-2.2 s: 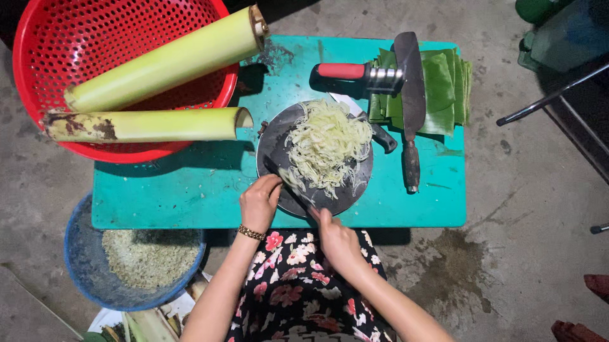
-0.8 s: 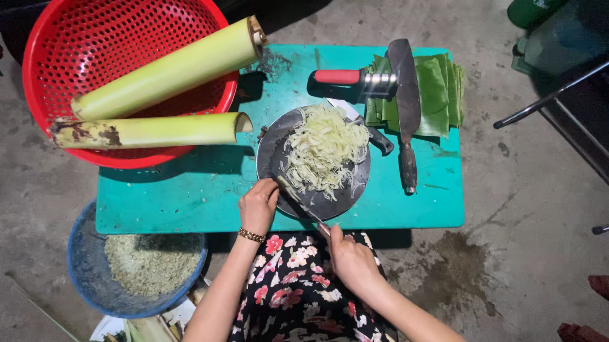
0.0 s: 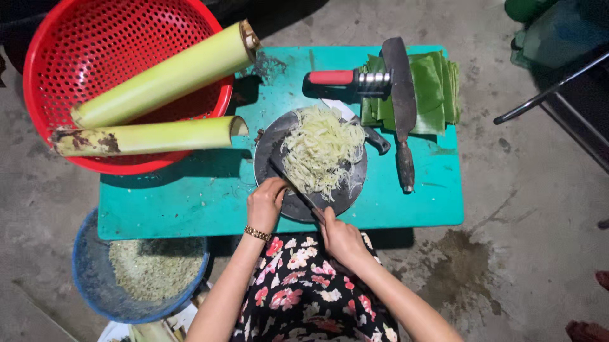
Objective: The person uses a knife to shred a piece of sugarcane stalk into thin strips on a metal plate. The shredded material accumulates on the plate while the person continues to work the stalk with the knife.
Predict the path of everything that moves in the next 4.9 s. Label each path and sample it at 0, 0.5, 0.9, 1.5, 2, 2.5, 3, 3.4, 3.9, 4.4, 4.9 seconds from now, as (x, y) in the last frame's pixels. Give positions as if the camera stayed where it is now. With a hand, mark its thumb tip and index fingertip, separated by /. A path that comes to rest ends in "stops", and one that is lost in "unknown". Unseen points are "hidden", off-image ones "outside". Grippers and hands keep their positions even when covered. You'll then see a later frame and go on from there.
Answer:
black-bladed knife with wooden handle: (301, 195) (298, 196) (303, 207) (300, 203) (299, 202) (297, 202) (293, 203) (306, 191) (325, 177) (337, 168) (319, 182)
left hand: (282, 190)/(284, 184) (281, 191)/(283, 184) (282, 190)/(282, 184) (280, 192)/(280, 185) (279, 190)/(279, 183) (277, 189)/(278, 181) (269, 195)/(267, 192) (273, 196)/(268, 183) (325, 204)/(326, 175) (332, 211)/(336, 184) (319, 214)/(324, 188)
right hand: (323, 224)/(330, 216) (319, 223)/(327, 217) (325, 238)/(331, 230) (324, 236)/(328, 226) (318, 234)/(324, 226) (319, 233)/(324, 225) (313, 232)/(320, 224) (318, 220)/(328, 208) (338, 213)/(332, 223) (345, 206)/(339, 202) (342, 216)/(352, 202)

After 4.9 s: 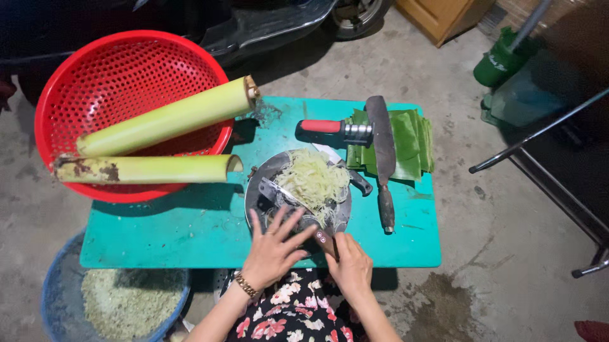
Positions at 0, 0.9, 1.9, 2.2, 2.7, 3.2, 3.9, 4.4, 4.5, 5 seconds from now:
black-bladed knife with wooden handle: (306, 219) (345, 246) (332, 241) (335, 239) (323, 241) (295, 236) (319, 220) (307, 222) stops
left hand: (304, 251)/(311, 225) (288, 199)/(292, 184) (295, 223)/(304, 193) (304, 215)/(309, 187) (278, 178)/(264, 155) (278, 187)/(272, 173) (299, 228)/(287, 198) (290, 217)/(291, 210) stops
right hand: (327, 254)/(337, 240) (361, 289)/(371, 275) (340, 282)/(348, 274) (343, 283)/(351, 274) (333, 284)/(336, 274) (306, 272)/(312, 268) (329, 257)/(337, 248) (317, 255)/(327, 251) (318, 252)/(328, 248) (317, 249)/(327, 244)

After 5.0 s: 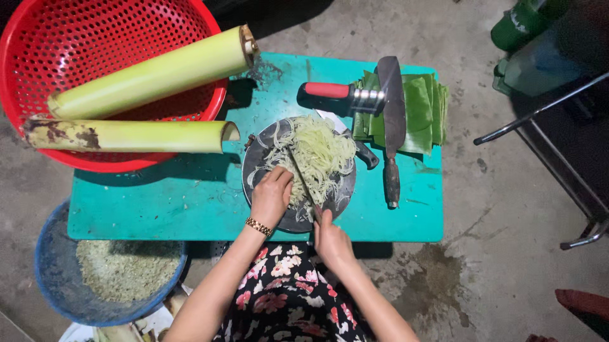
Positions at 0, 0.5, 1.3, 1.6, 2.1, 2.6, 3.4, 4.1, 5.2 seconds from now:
black-bladed knife with wooden handle: (306, 190) (301, 187) (302, 200) (298, 191) (296, 194) (294, 203) (291, 196) (310, 192) (301, 201)
left hand: (291, 184)/(291, 179) (289, 185)/(290, 179) (283, 186)/(284, 180) (282, 187)/(283, 178) (282, 188)/(282, 182) (280, 189)/(280, 183) (284, 201)/(278, 187) (271, 169)/(267, 156) (277, 190)/(278, 182)
right hand: (315, 221)/(326, 215) (310, 218)/(319, 215) (320, 234)/(330, 231) (308, 221)/(317, 217) (308, 224)/(316, 221) (308, 236)/(317, 232) (308, 228)/(313, 221) (322, 228)/(334, 225) (322, 235)/(332, 231)

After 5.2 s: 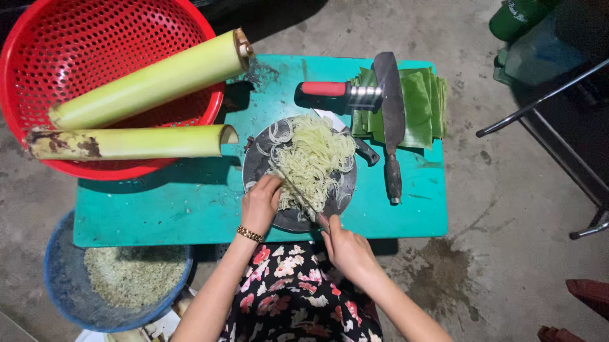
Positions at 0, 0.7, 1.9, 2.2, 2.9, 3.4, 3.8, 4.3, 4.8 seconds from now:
left hand: (279, 190)/(280, 182) (275, 181)/(268, 171) (278, 192)/(278, 188) (276, 191)/(277, 185) (277, 189)/(277, 183) (276, 190)/(275, 183) (285, 209)/(280, 191) (274, 187)/(268, 182) (277, 190)/(273, 186)
right hand: (326, 233)/(336, 228) (324, 225)/(334, 217) (312, 237)/(323, 230) (316, 231)/(326, 223) (325, 242)/(333, 234) (319, 241)/(329, 234) (311, 224)/(322, 216) (318, 236)/(328, 229) (322, 239)/(334, 234)

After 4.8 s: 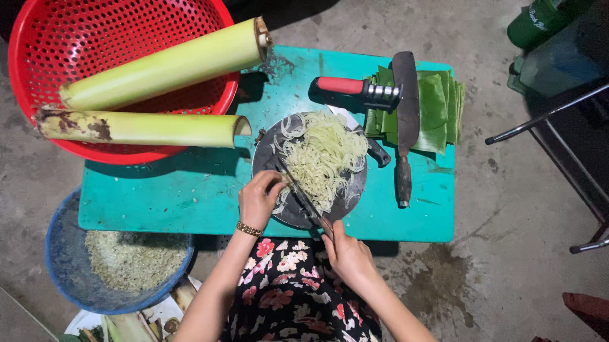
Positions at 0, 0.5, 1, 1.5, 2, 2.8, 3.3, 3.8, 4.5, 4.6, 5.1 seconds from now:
black-bladed knife with wooden handle: (307, 201) (302, 190) (300, 187) (297, 188) (296, 190) (294, 195) (292, 198) (291, 202) (333, 194) (336, 194) (338, 193)
left hand: (283, 184)/(279, 180) (279, 184)/(281, 179) (276, 184)/(279, 179) (277, 187)/(278, 181) (285, 196)/(279, 184) (275, 188)/(276, 183) (275, 187)/(276, 182) (271, 187)/(272, 180) (282, 192)/(276, 182) (292, 196)/(285, 188) (303, 213)/(314, 206)
right hand: (326, 237)/(337, 233) (319, 225)/(328, 220) (315, 222)/(326, 214) (312, 223)/(320, 211) (310, 222)/(321, 213) (316, 225)/(320, 219) (311, 229)/(318, 222) (308, 233)/(315, 227) (344, 229)/(356, 223) stops

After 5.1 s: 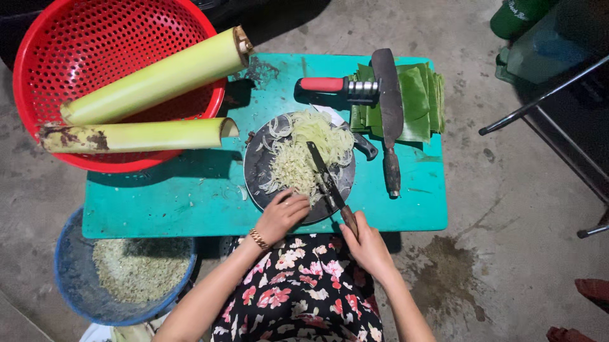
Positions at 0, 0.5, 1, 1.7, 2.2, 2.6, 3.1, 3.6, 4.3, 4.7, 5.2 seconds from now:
black-bladed knife with wooden handle: (333, 191) (299, 195) (299, 187) (292, 180) (306, 201) (297, 201) (292, 200) (291, 201) (293, 198) stops
left hand: (300, 213)/(310, 205) (237, 184)/(234, 178) (254, 196)/(247, 193) (289, 196)/(285, 188) (282, 202)/(277, 190) (278, 195)/(279, 190) (277, 195)/(278, 189) (275, 197)/(276, 191) (269, 198)/(267, 191) (272, 196)/(271, 187) (264, 196)/(264, 192)
right hand: (342, 225)/(354, 221) (315, 228)/(326, 220) (311, 219)/(320, 211) (299, 210)/(307, 202) (324, 236)/(335, 228) (314, 229)/(324, 225) (309, 229)/(318, 226) (308, 231)/(318, 227) (316, 235)/(326, 228) (306, 230)/(316, 226) (306, 229)/(316, 224)

